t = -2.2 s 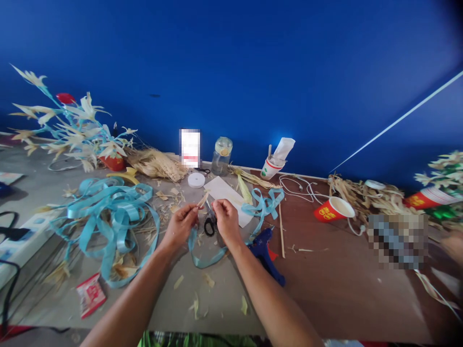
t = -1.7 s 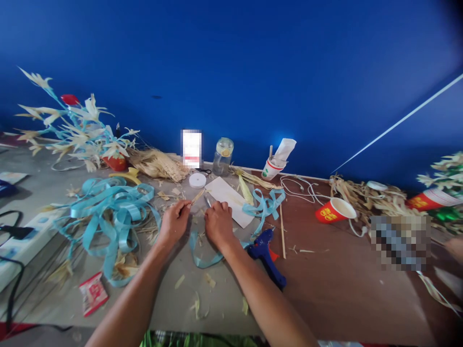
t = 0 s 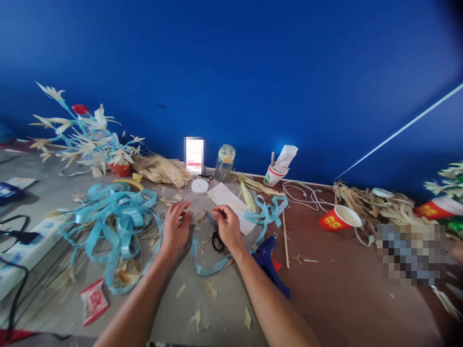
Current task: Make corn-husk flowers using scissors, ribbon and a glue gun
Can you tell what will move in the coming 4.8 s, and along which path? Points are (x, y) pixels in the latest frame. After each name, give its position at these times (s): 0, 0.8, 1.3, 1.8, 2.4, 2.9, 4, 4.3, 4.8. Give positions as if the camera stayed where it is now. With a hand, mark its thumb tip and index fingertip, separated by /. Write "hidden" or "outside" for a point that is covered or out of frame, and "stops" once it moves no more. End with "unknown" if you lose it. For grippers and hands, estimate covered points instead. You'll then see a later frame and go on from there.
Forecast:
thin corn-husk strip: (208, 212) (206, 216) (206, 216) (205, 216) (205, 218) (204, 220) (208, 218) stops
left hand: (190, 212)/(192, 205) (202, 218)/(204, 224) (204, 220)/(206, 225) (203, 221)/(205, 222) (206, 218)/(202, 221) (206, 220)/(203, 225) (206, 219)/(206, 214) (211, 222)/(210, 224) (210, 224)/(210, 226)
right hand: (216, 212)/(213, 211) (216, 214)/(210, 213) (211, 215)/(209, 218) (210, 215)/(207, 218) (206, 221)/(204, 226) (206, 223)/(206, 226) (220, 208)/(220, 213) (215, 211)/(212, 214) (210, 214)/(209, 220)

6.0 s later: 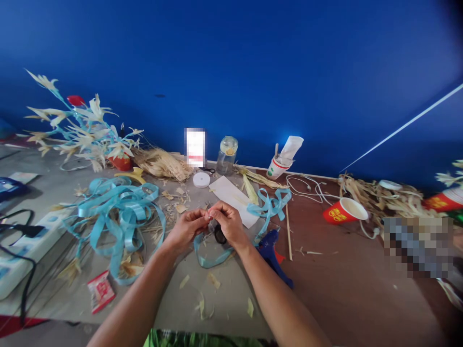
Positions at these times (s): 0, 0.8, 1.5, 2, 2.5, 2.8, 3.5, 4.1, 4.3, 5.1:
left hand: (211, 217)/(209, 221) (214, 222)/(216, 223) (211, 218)/(209, 222) (213, 221)/(216, 218) (211, 217)/(208, 223) (214, 219)/(211, 221) (208, 215)/(209, 215) (206, 213)/(206, 212) (207, 214)/(208, 213) (209, 213)/(210, 218)
right hand: (211, 211)/(210, 215) (211, 207)/(222, 218) (212, 211)/(212, 216) (213, 207)/(220, 216) (210, 213)/(207, 213) (212, 209)/(214, 214) (213, 210)/(216, 218) (209, 213)/(213, 220) (210, 212)/(212, 219) (210, 210)/(207, 210)

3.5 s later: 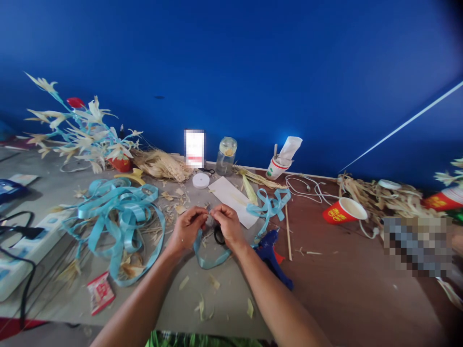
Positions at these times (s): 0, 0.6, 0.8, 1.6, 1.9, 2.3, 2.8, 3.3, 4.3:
right hand: (212, 210)/(215, 219) (208, 214)/(212, 221) (210, 213)/(212, 220) (210, 210)/(206, 210) (206, 215)/(205, 213) (209, 212)/(210, 216) (211, 209)/(214, 216) (215, 207)/(211, 208) (211, 213)/(208, 214)

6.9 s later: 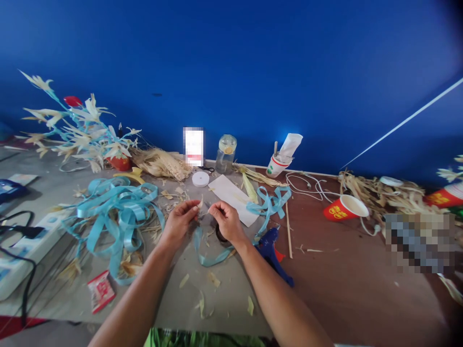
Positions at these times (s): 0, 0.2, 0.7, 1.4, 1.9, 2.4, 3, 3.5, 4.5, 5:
thin corn-husk strip: (201, 204) (207, 210) (208, 212) (206, 207) (209, 211) (208, 210) (205, 211) (201, 209) (203, 209) (206, 209)
left hand: (201, 208)/(200, 203) (200, 207)/(201, 201) (207, 213)/(208, 213) (201, 210)/(199, 206) (208, 214)/(208, 211) (205, 210)/(203, 212) (202, 208)/(201, 211) (195, 205)/(194, 207) (197, 207)/(196, 208) (202, 208)/(201, 211)
right hand: (211, 208)/(211, 213) (213, 206)/(214, 211) (210, 208)/(211, 215) (214, 206)/(210, 207) (210, 209)/(210, 213) (211, 208)/(211, 212) (208, 209)/(209, 216) (221, 199)/(212, 215) (210, 209)/(209, 212) (213, 207)/(217, 220)

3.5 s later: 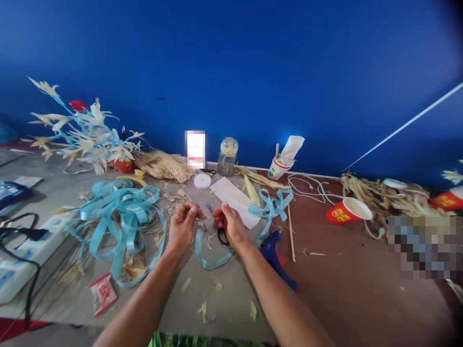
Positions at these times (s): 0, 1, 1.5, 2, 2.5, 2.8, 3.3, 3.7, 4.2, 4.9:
thin corn-husk strip: (203, 211) (205, 211) (208, 212) (212, 215) (211, 215) (209, 218) (213, 214) (209, 214) stops
left hand: (198, 207)/(196, 210) (199, 209)/(198, 210) (204, 211)/(203, 213) (214, 218)/(210, 219) (216, 220)/(213, 223) (214, 223)/(211, 226) (213, 219)/(212, 215) (207, 215)/(208, 221) (198, 212)/(202, 223) (205, 215)/(204, 225)
right hand: (223, 202)/(214, 217) (213, 211)/(211, 215) (215, 209)/(219, 223) (215, 208)/(220, 223) (214, 209)/(218, 223) (210, 216)/(217, 227) (216, 208)/(219, 220) (213, 211)/(217, 222) (215, 210)/(218, 222) (211, 213)/(217, 225)

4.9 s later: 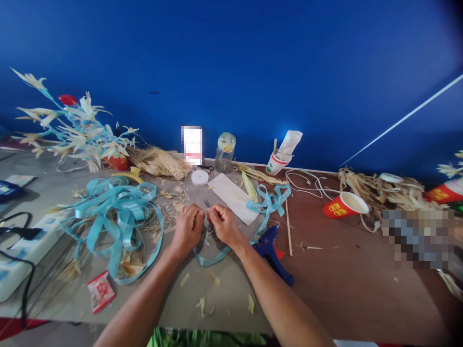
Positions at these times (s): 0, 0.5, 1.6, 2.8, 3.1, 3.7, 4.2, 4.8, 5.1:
black-handled scissors: (210, 206) (210, 206) (216, 219) (208, 214) (199, 216) (199, 215) (198, 216) (199, 216) (214, 214)
thin corn-husk strip: (205, 211) (209, 210) (187, 202) (184, 200) stops
left hand: (202, 211)/(202, 222) (205, 213)/(206, 213) (190, 204)/(192, 209) (184, 201)/(187, 207) stops
right hand: (208, 209)/(215, 221) (210, 206)/(214, 219) (217, 224)/(221, 216) (214, 222)/(207, 209) (197, 229)/(198, 209) (196, 226)/(197, 211) (193, 229)/(195, 212) (196, 226)/(195, 215) (213, 221)/(214, 213)

